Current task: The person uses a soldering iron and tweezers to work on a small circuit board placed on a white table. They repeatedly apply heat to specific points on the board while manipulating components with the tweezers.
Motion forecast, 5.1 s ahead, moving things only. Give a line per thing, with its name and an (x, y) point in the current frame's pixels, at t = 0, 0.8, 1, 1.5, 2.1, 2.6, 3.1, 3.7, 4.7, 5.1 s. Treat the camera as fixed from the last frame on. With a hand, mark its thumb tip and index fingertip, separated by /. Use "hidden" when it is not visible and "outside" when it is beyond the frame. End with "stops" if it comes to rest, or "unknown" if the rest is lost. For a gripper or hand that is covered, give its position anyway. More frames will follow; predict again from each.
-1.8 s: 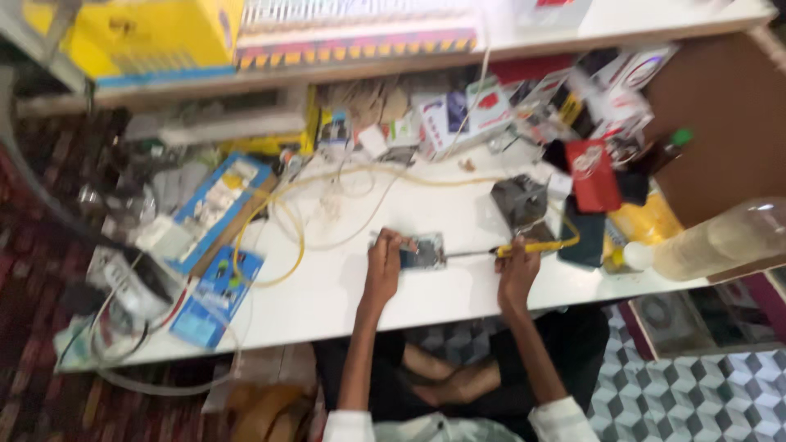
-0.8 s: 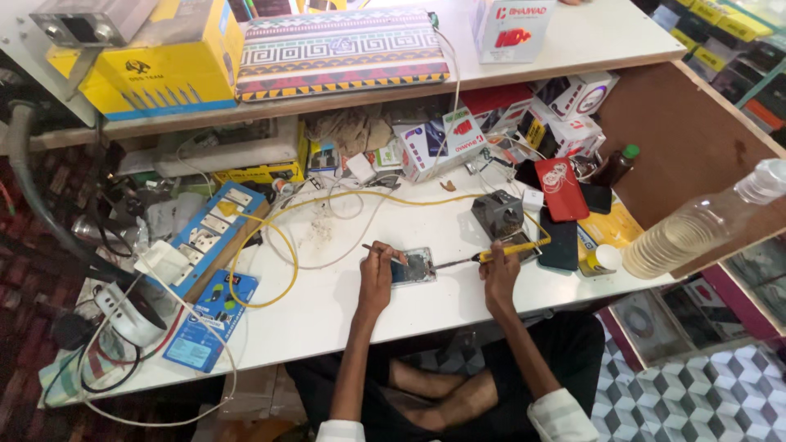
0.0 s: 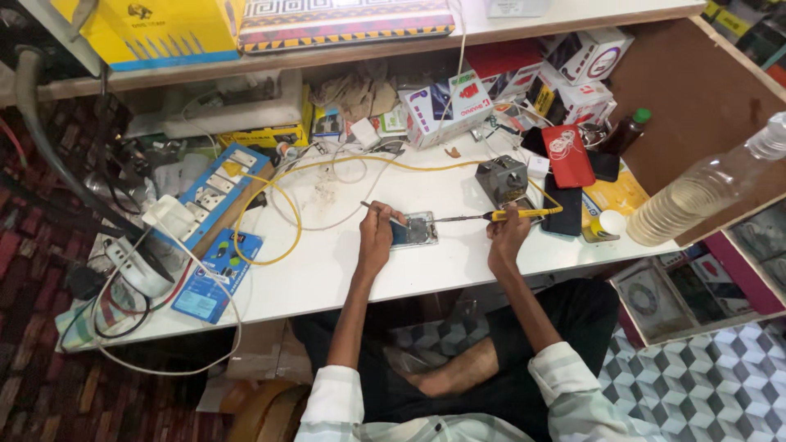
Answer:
metal tweezers: (382, 212) (370, 238) (366, 244) (358, 261) stops
left hand: (386, 208)/(392, 219) (392, 234)/(408, 224) (379, 253)/(392, 237) (451, 355)/(434, 319) (439, 360)/(427, 329) (433, 323)/(425, 298) (428, 329)/(426, 307) (447, 334)/(450, 315) (385, 308)/(389, 258) (373, 305)/(380, 289)

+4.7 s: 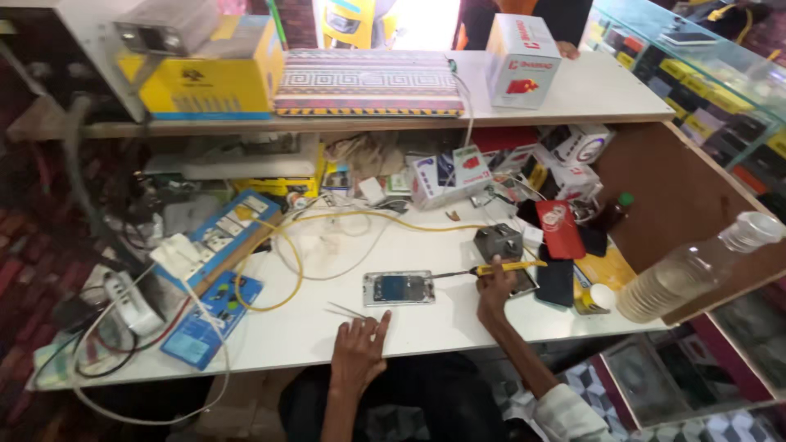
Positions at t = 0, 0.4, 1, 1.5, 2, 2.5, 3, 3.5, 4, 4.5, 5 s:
yellow soldering iron: (484, 270) (481, 275) (487, 289) (477, 282) (469, 286) stops
metal tweezers: (349, 313) (349, 313) (349, 313) (355, 308) (355, 263) (374, 263) (380, 274) stops
left hand: (377, 360)/(386, 309) (365, 356)/(373, 340) (377, 363)/(386, 353) (357, 326)/(364, 303) (348, 264)/(353, 265) (368, 257)/(372, 258) (377, 272)/(382, 270) (385, 277)/(388, 275) (378, 271)/(385, 273) (382, 271)/(389, 270) (385, 275)/(390, 275)
right hand: (497, 257)/(497, 268) (493, 266)/(495, 276) (501, 271)/(501, 283) (491, 271)/(491, 283) (480, 275)/(477, 285) (476, 270)/(472, 281) (480, 272)/(473, 282) (478, 271)/(474, 281) (482, 277)/(480, 285) (480, 269)/(476, 280) (481, 272)/(475, 280)

